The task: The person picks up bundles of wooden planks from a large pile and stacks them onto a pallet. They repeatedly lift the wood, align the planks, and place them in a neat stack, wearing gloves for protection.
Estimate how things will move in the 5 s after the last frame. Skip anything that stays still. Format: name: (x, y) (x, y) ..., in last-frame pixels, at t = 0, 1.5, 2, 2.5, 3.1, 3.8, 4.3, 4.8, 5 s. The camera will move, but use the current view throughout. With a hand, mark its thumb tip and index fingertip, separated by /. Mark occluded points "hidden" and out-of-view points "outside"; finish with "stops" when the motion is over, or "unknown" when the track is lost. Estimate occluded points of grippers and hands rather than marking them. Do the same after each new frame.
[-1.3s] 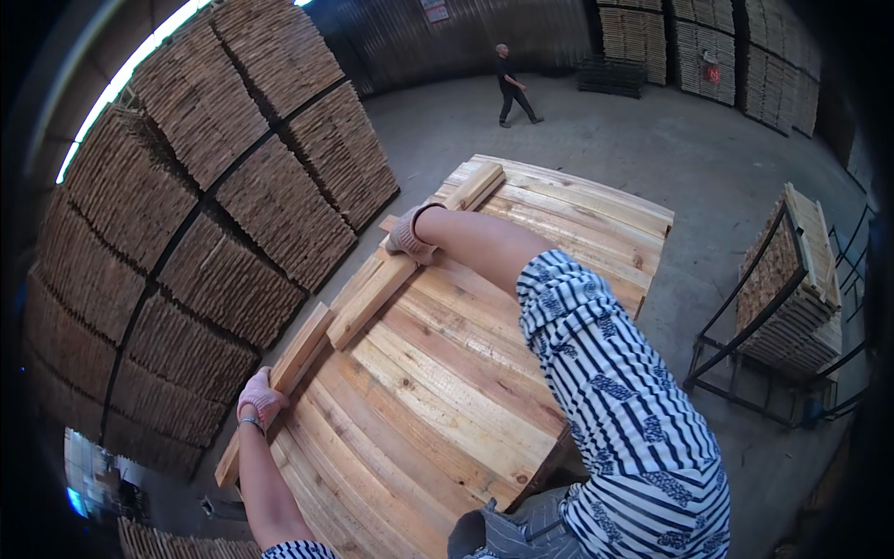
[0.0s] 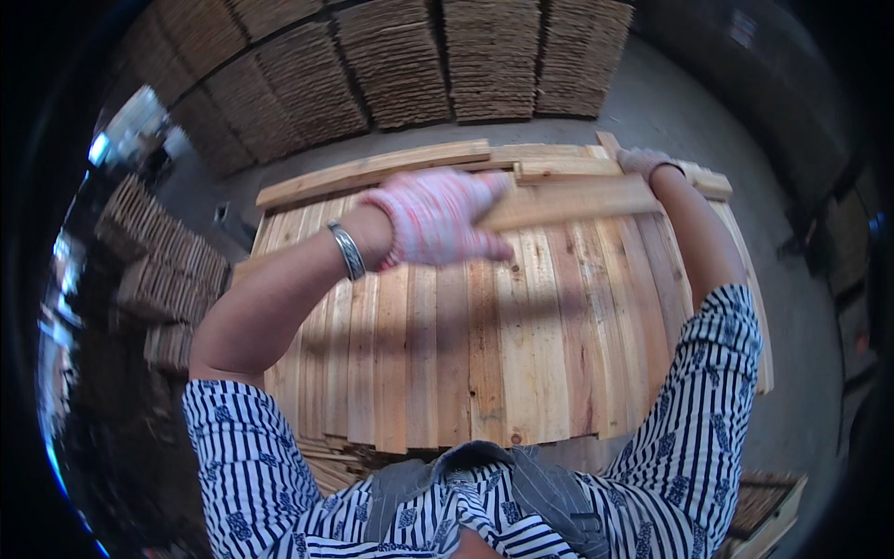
short pale wooden spacer planks: (629, 172) (619, 166) (612, 171) (597, 169) (583, 168) (556, 150) (636, 151) hidden hidden
long pale wooden spacer planks: (370, 169) (336, 189) (361, 176) (390, 174) (386, 176) (344, 185) stops
single reddish wooden plank: (454, 212) (432, 339) (432, 339) (432, 339) (432, 339) (432, 339) (320, 391) (275, 526) (312, 534)
left hand: (506, 257)/(482, 210) (374, 194)/(384, 163) (359, 191)/(373, 164) (364, 195)/(376, 159) (347, 200)/(361, 165) (361, 333)/(359, 268) (297, 452)/(273, 419) (251, 531)/(257, 526) (281, 543)/(287, 538)
right hand: (633, 176)/(626, 162) (630, 187)/(616, 157) (612, 180)/(596, 152) (615, 187)/(605, 165) (602, 176)/(595, 169) (563, 170)/(567, 163) (566, 118)/(528, 65) (203, 473)/(180, 444) (245, 470)/(237, 443)

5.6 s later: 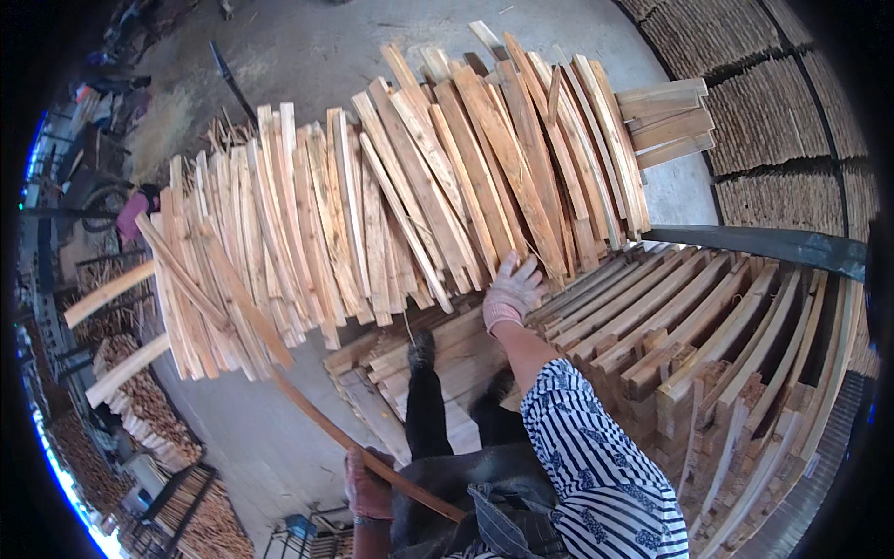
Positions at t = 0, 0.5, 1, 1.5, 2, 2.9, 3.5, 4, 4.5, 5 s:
single reddish wooden plank: (360, 454) (379, 329) (453, 317) (437, 338) (687, 206) hidden hidden (799, 385) stops
tan wooden spacer planks: (510, 168) (446, 218) (471, 312) (476, 324) hidden hidden hidden (814, 409) (750, 462) (751, 446)
light wooden spacer planks: hidden (477, 203) (488, 305) (509, 331) (863, 325) hidden hidden (752, 529) (734, 531) (733, 536)
left hand: (350, 452)/(363, 451) (377, 318)/(392, 316) (470, 313)/(470, 312) (470, 361)/(465, 342) outside/(682, 432) unknown
right hand: (512, 278)/(516, 252) (470, 340)/(487, 292) (460, 370)/(503, 318) (507, 431)/(532, 344) outside/(761, 469) unknown

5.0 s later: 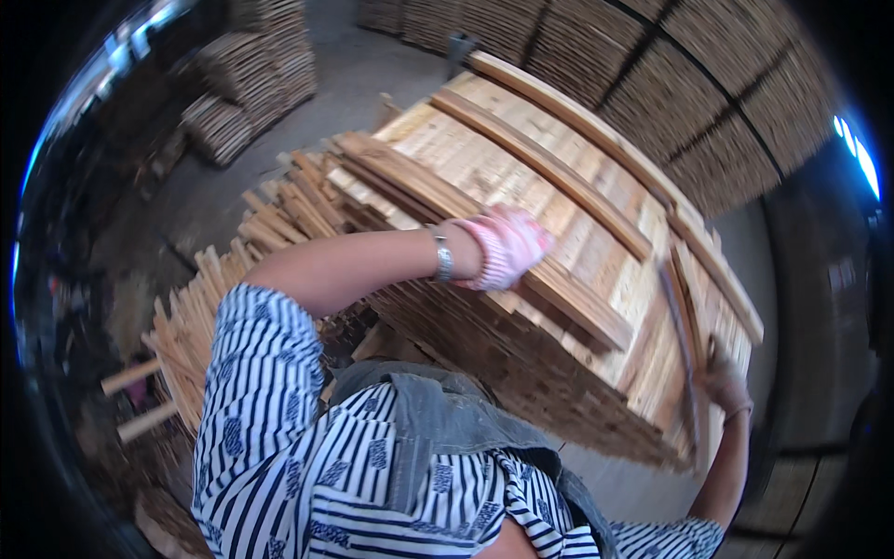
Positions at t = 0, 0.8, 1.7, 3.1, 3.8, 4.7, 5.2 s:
single reddish wooden plank: (545, 165) (545, 165) (545, 165) (242, 366) (225, 325) (258, 318) (250, 317)
tan wooden spacer planks: (482, 235) (481, 245) (486, 247) (520, 244) stops
light wooden spacer planks: (694, 356) (673, 396) (682, 417) hidden hidden hidden hidden
left hand: (509, 279)/(531, 245) (476, 262)/(516, 226) (507, 275)/(536, 233) (244, 364)/(255, 374) (238, 354)/(241, 365) (269, 353)/(276, 360) (266, 351)/(266, 351)
right hand: (698, 374)/(715, 333) (683, 417)/(683, 389) (683, 437)/(696, 400) (355, 370)/(360, 353) (345, 393)/(348, 384) (299, 327)/(319, 335) (289, 321)/(301, 337)

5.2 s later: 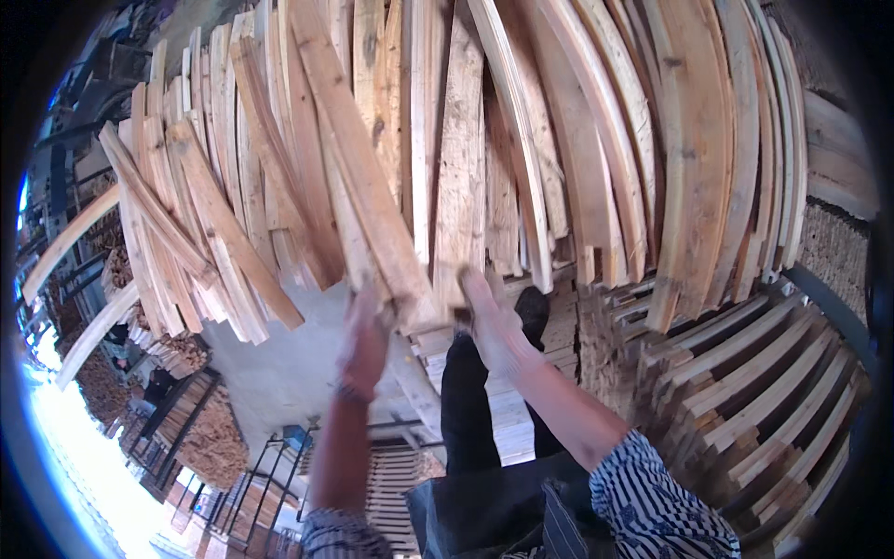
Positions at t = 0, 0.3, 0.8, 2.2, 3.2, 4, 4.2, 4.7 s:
single reddish wooden plank: (366, 175) (363, 170) (379, 176) (483, 413) hidden hidden hidden hidden
wide orange wooden plank pair: (356, 196) (388, 176) (410, 175) (456, 435) hidden hidden hidden hidden
pale streaked wooden plank pair: (422, 154) (415, 126) (457, 135) (473, 323) hidden hidden hidden hidden
brownish wooden plank pair: (461, 161) (457, 137) (488, 157) (525, 459) hidden hidden hidden hidden
left hand: (382, 303)/(373, 269) (364, 226)/(391, 213) (414, 270)/(398, 240) (443, 383)/(436, 351) unknown
right hand: (478, 274)/(467, 282) (467, 242)/(458, 238) (473, 236)/(476, 219) (501, 400)/(485, 374) unknown

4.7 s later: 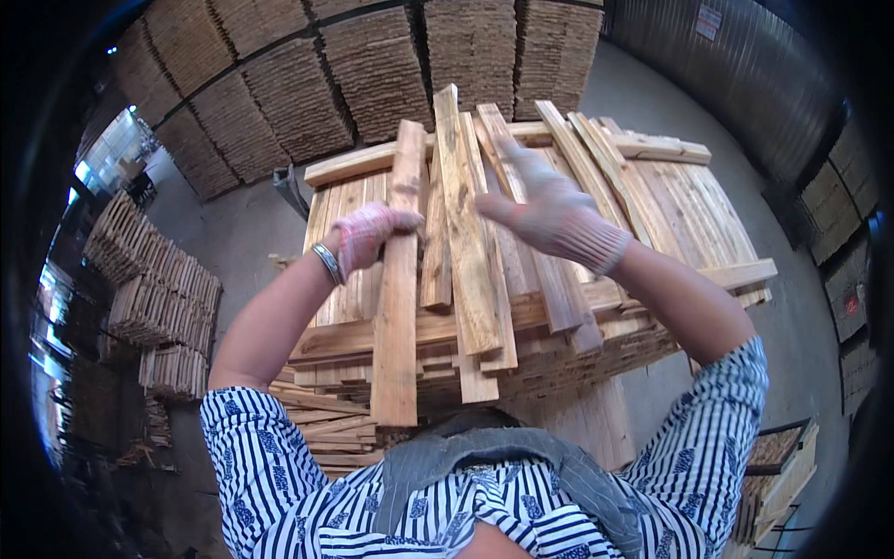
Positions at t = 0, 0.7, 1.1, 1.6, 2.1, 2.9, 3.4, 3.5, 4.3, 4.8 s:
wide orange wooden plank pair: (400, 266) (358, 241) (323, 247) (323, 244) (318, 254) (305, 250) (310, 254) stops
yellowish knotty wooden plank pair: (467, 224) (469, 174) (450, 191) (365, 239) (346, 253) (331, 255) stops
pale streaked wooden plank pair: (489, 273) (489, 273) (489, 273) (489, 273) (489, 273) (489, 273) (493, 249) (494, 244) (370, 250) (362, 254)
left hand: (422, 215)/(422, 219) (383, 230)/(343, 193) (339, 229)/(307, 198) (326, 210)/(310, 205) (326, 218)/(331, 223) (317, 220)/(323, 222) (352, 217)/(317, 193) (349, 216)/(316, 192) (343, 210)/(330, 201) (338, 212)/(323, 196)
right hand: (487, 205)/(515, 144) (445, 166)/(457, 139) (425, 187)/(434, 165) (356, 250)/(346, 225) (329, 224)/(351, 223) (305, 232)/(336, 216) (471, 219)/(506, 180) (472, 207)/(507, 167) (354, 235)/(356, 222) (539, 209)/(542, 166)

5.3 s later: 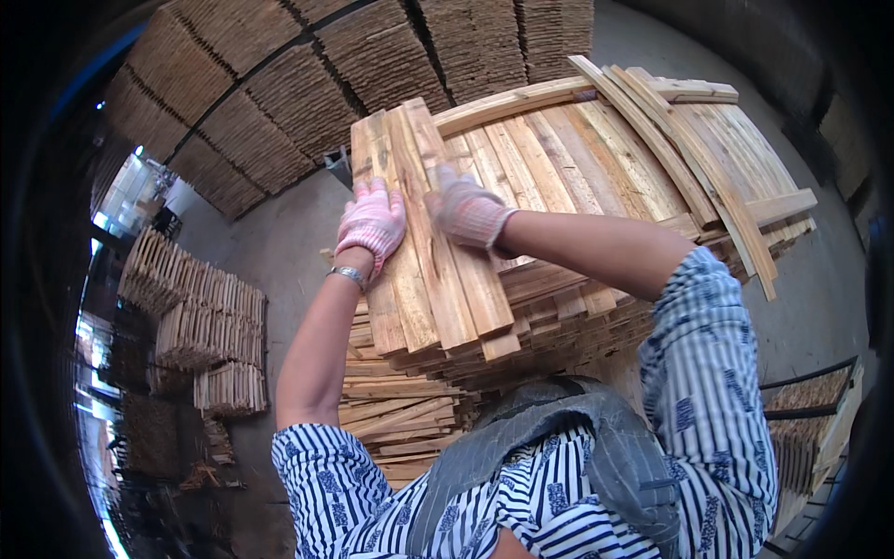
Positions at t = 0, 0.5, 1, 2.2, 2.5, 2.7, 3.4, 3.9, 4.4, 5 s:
cream wooden plank pair: (654, 140) (654, 140) (676, 139) (719, 165) (688, 117) (584, 152) (511, 187) (489, 200) stops
brownish wooden plank pair: (710, 175) (710, 175) (710, 175) (710, 175) (710, 175) (710, 175) (710, 175) (700, 173) (592, 182) (517, 202)
right hand: (429, 208)/(443, 170) (426, 203)/(438, 167) (625, 143)/(616, 97) (704, 171)/(706, 134) (675, 124)/(674, 83) (569, 151)/(574, 114) (498, 194)/(505, 175) (665, 167)/(671, 120) (549, 148)/(552, 111) (485, 161)/(499, 128)

